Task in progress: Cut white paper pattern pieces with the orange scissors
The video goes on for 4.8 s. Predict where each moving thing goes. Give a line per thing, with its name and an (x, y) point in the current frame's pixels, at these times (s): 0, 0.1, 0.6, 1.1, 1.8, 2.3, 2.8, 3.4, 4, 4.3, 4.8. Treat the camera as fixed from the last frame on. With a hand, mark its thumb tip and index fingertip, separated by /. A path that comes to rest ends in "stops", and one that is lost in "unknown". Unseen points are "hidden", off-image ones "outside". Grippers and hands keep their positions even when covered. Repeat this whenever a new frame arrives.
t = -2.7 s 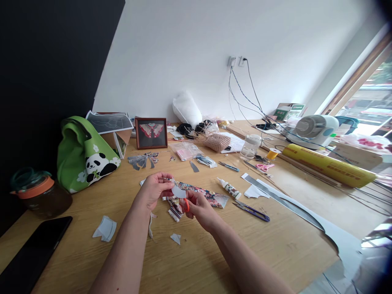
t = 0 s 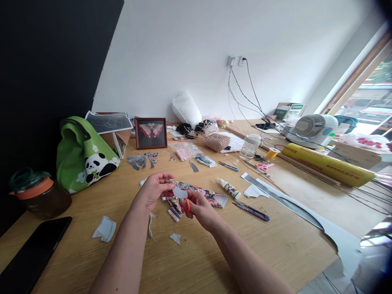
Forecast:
orange-handled scissors: (185, 203) (185, 203) (185, 203) (185, 203) (185, 203) (185, 204) (185, 204) (189, 192) (193, 185) (193, 185) (188, 191)
curved white paper pattern piece: (180, 193) (180, 193) (180, 193) (179, 192) (179, 193) (180, 194) (180, 194) (175, 186) (174, 197) (173, 196) (164, 193)
left hand: (178, 186)/(174, 178) (178, 186)/(175, 179) (177, 186)/(174, 178) (175, 184)/(174, 177) (176, 186)/(174, 178) (178, 187)/(174, 178) (177, 186)/(174, 178) (171, 184)/(169, 172) (177, 193)/(180, 177) (178, 189)/(178, 177) (174, 186)/(172, 174)
right hand: (180, 199)/(183, 204) (180, 200)/(183, 204) (179, 199)/(185, 204) (179, 199)/(185, 203) (178, 200)/(185, 205) (178, 200)/(186, 204) (178, 201)/(187, 204) (185, 191)/(188, 198) (192, 184)/(191, 190) (190, 185)/(191, 190) (184, 190)/(186, 196)

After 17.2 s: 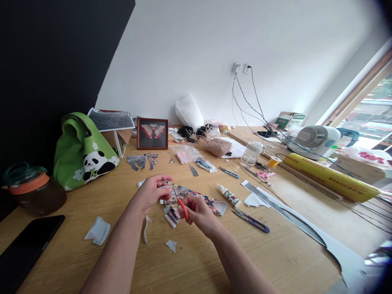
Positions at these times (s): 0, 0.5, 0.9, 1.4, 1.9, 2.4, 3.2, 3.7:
orange-handled scissors: (181, 203) (181, 203) (181, 203) (181, 203) (181, 202) (188, 195) (183, 204) (182, 206)
left hand: (175, 190)/(173, 181) (176, 191)/(174, 181) (177, 191)/(175, 182) (177, 191)/(175, 182) (178, 191)/(175, 182) (172, 184)/(167, 175) (175, 191)/(172, 181) (175, 196)/(174, 185)
right hand: (176, 209)/(183, 212) (177, 207)/(183, 212) (176, 207)/(184, 212) (176, 208)/(185, 212) (177, 206)/(185, 211) (184, 194)/(188, 201) (179, 208)/(183, 210) (179, 211)/(184, 215)

